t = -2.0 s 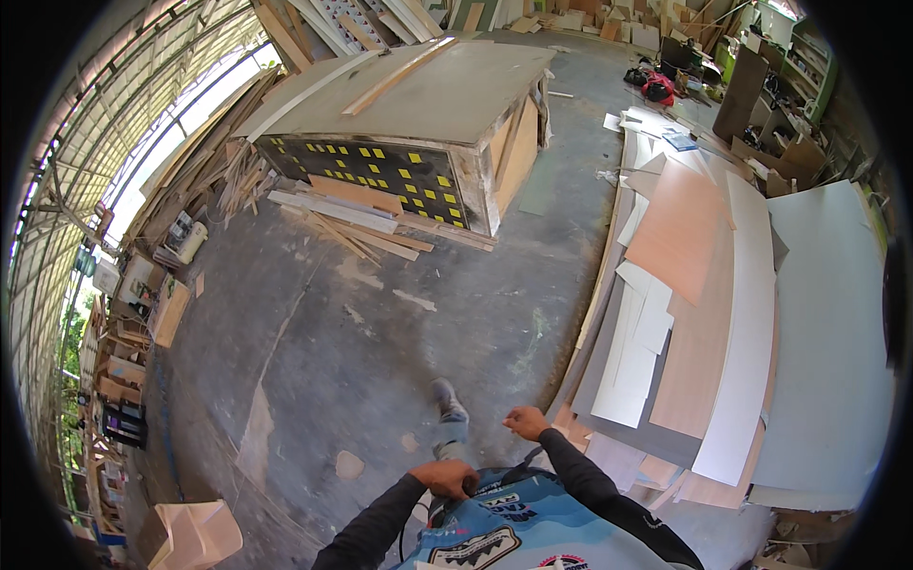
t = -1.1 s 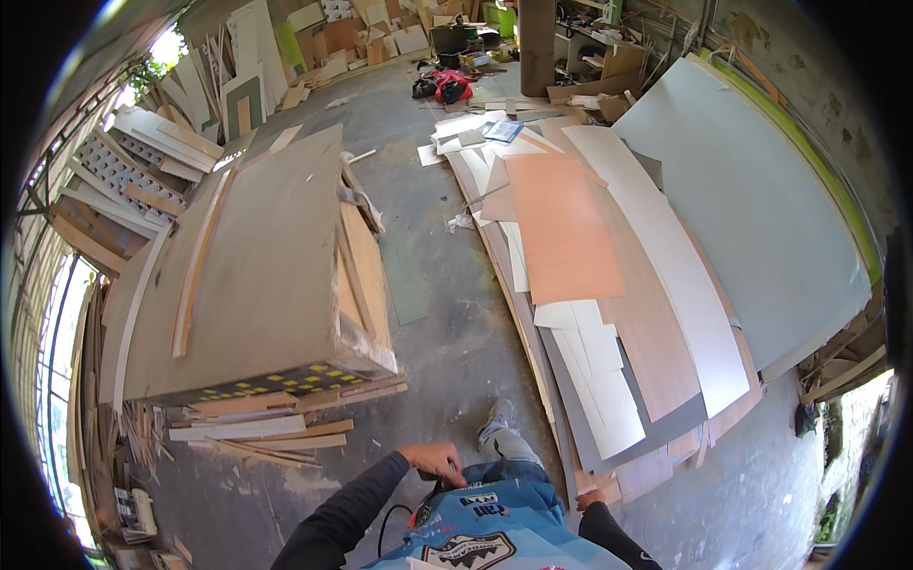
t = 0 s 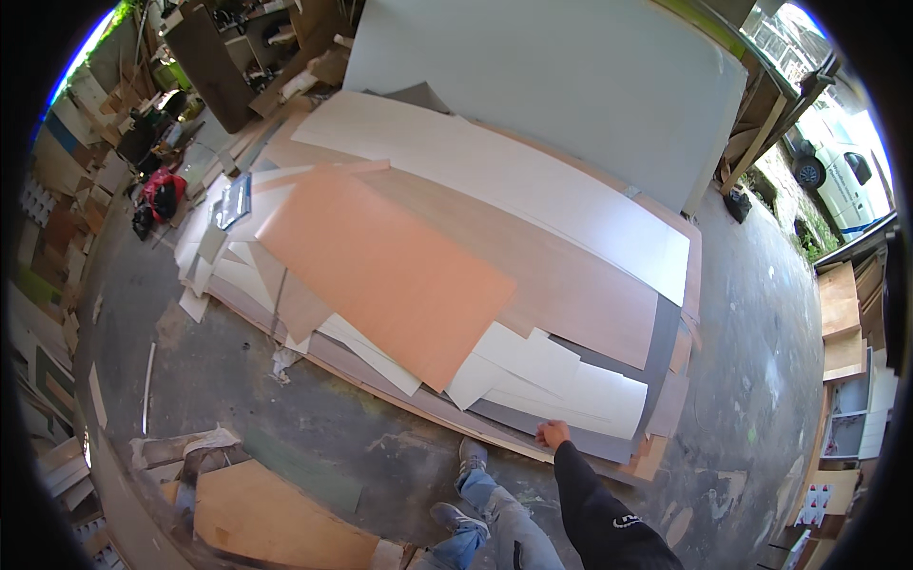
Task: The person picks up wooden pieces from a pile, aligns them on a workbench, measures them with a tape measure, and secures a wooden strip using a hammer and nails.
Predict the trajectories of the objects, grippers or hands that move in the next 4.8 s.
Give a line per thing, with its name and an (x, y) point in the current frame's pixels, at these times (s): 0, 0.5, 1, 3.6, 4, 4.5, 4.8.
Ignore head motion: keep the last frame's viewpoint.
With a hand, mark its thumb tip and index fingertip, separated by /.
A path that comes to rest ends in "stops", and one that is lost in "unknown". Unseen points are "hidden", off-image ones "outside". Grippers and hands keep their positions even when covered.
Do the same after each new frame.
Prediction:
light brown wood-grain laminate sheet: (449, 214) (449, 214) (480, 238) hidden (308, 11) (246, 20) (240, 20)
black and yellow tape measure: hidden hidden hidden (104, 385) (103, 296) (65, 180) (63, 129)
left hand: outside outside outside (94, 361)/(89, 291) (85, 267)/(94, 234) (63, 161)/(73, 162) unknown
right hand: (538, 422)/(537, 428) (535, 337)/(538, 336) (537, 321)/(539, 326) unknown

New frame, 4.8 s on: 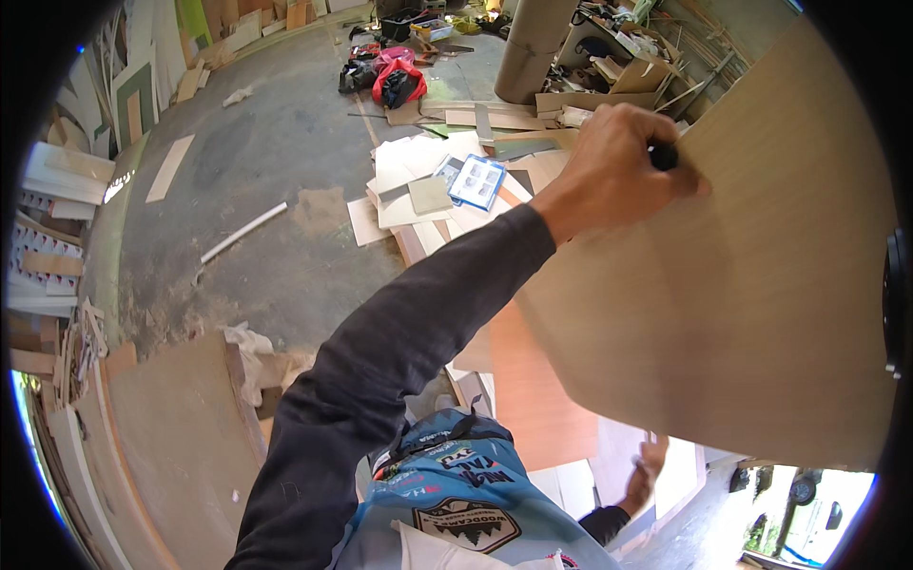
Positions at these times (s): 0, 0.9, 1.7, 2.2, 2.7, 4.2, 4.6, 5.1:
light brown wood-grain laminate sheet: (742, 285) (326, 27) (57, 160) hidden hidden hidden hidden (74, 481)
black and yellow tape measure: (662, 155) (156, 15) (49, 220) (29, 271) hidden (68, 478) (91, 496) (67, 430)
left hand: (693, 187)/(676, 164) (166, 5)/(157, 27) (41, 210)/(43, 215) unknown
right hand: (641, 447)/(656, 425) (437, 11)/(443, 17) (139, 66)/(144, 60) (71, 130)/(73, 119) unknown

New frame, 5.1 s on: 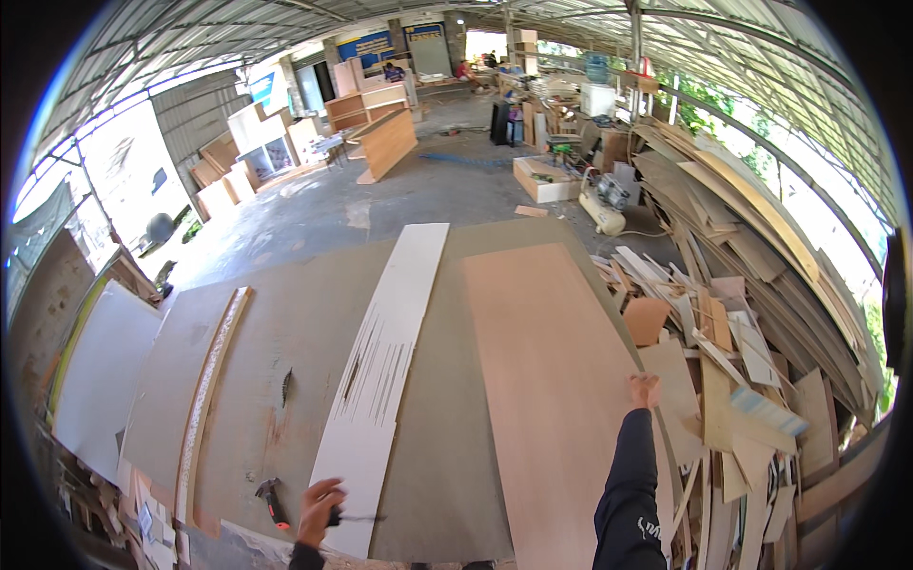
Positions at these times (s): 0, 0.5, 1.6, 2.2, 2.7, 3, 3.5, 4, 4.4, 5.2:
light brown wood-grain laminate sheet: (556, 392) (660, 371) stops
black and yellow tape measure: (331, 514) outside (247, 567) (218, 553) hidden hidden hidden hidden hidden (226, 498)
claw hammer with black and red handle: (272, 503) (272, 503) (272, 503) (288, 496) (238, 523) (226, 524) (277, 557) (336, 562) stops
long white speckled board with wooden edge strips: (204, 399) (204, 399) (204, 399) (204, 399) (212, 419) (214, 414) (254, 425) (284, 428) (294, 425) (295, 421)
left hand: (339, 497)/(340, 483) (280, 553)/(283, 549) (240, 554)/(241, 553) (214, 537)/(200, 536) (218, 525)/(195, 508) (219, 526)/(203, 516) (253, 555)/(239, 542) (271, 561)/(253, 541) (259, 548)/(261, 545) (232, 487)/(236, 492)
right hand: (631, 378)/(641, 378) (586, 372)/(600, 358) (413, 527)/(440, 516) (309, 506)/(318, 490) (242, 533)/(256, 532) (233, 532)/(241, 523) (283, 566)/(287, 559) (329, 568)/(339, 562) stops

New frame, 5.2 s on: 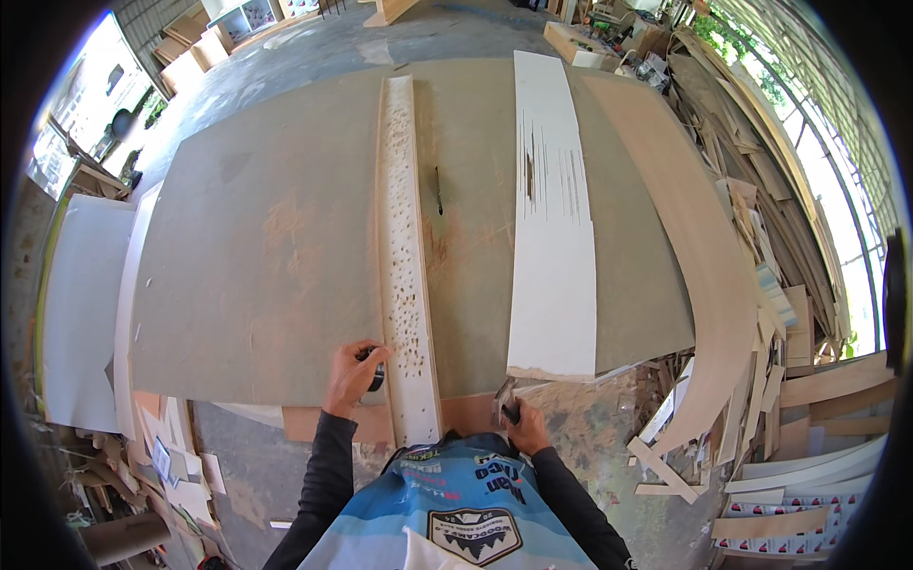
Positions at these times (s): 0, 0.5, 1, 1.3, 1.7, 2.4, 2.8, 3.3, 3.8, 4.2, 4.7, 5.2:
black and yellow tape measure: (372, 373) (362, 356) (448, 345) (468, 317) (469, 276) (504, 205) stops
claw hammer with black and red handle: (509, 406) (542, 389) (558, 336) stops
long white speckled board with wooden edge strips: (404, 256) (404, 256) (404, 256) (404, 256) (404, 256) (403, 238) (403, 242) (399, 240) (400, 239) (401, 238) stops
left hand: (385, 350)/(385, 357) (356, 326)/(374, 332) (445, 329)/(451, 306) (466, 302)/(468, 293) (458, 269)/(450, 274) (426, 292)/(370, 270) (431, 306)/(378, 269) (427, 305)/(376, 267) (425, 303)/(375, 267) (426, 306)/(374, 267) (424, 306)/(375, 266) (407, 302)/(372, 280)
right hand: (504, 418)/(514, 403) (533, 398)/(551, 394) (489, 351)/(494, 319) (467, 332)/(470, 303) (462, 280)/(467, 262) (491, 208)/(492, 203) stops

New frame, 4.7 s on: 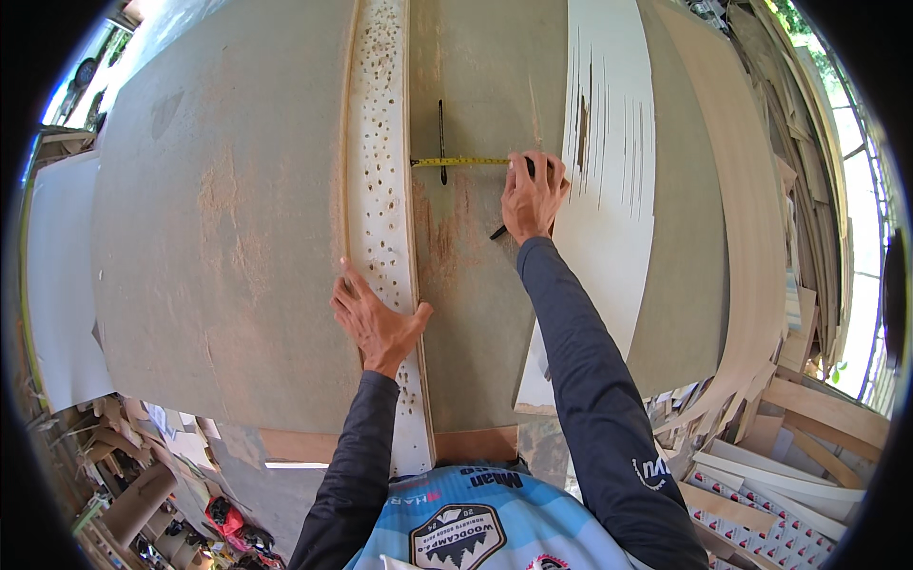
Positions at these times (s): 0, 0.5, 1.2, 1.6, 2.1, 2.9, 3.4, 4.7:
black and yellow tape measure: (531, 168) (531, 166) (530, 166) (531, 178) (527, 199) stops
claw hammer with black and red handle: (572, 325) (572, 325) (572, 325) (572, 325) (572, 325) (578, 337) (469, 229) (414, 90)
left hand: (413, 308)/(343, 261) (390, 303)/(341, 274) (396, 296)/(343, 268) (399, 301)/(348, 274) (402, 290)/(352, 263) (412, 317)/(348, 290) (412, 318)/(350, 292) (407, 252)/(352, 232)
right hand: (515, 172)/(513, 159) (514, 171)/(513, 159) (513, 168)/(513, 160) (515, 176)/(527, 158) (520, 243)/(539, 221) (568, 369)/(573, 367) (424, 286)/(442, 257) (392, 95)/(410, 92)

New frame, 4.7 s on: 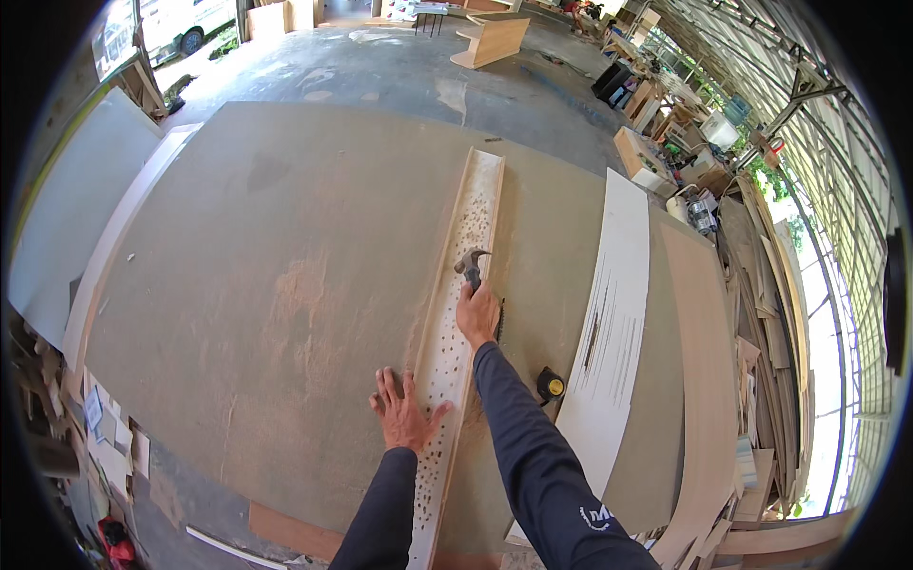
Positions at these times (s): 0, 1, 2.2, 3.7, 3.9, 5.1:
black and yellow tape measure: (551, 385) (551, 385) (551, 385) (551, 385) (551, 385) (315, 490)
claw hammer with black and red handle: (472, 275) (477, 268) (475, 486) (314, 448) (283, 428) (274, 454)
left hand: (448, 405)/(406, 377) (453, 405)/(411, 375) (418, 501)/(381, 464) (328, 455)/(322, 441) (292, 439)/(279, 422) outside/(336, 560)
right hand: (470, 281)/(481, 282) (471, 275)/(477, 284) (467, 502)/(472, 502) (387, 468)/(396, 446) (480, 393)/(496, 374) (331, 497)/(314, 480)

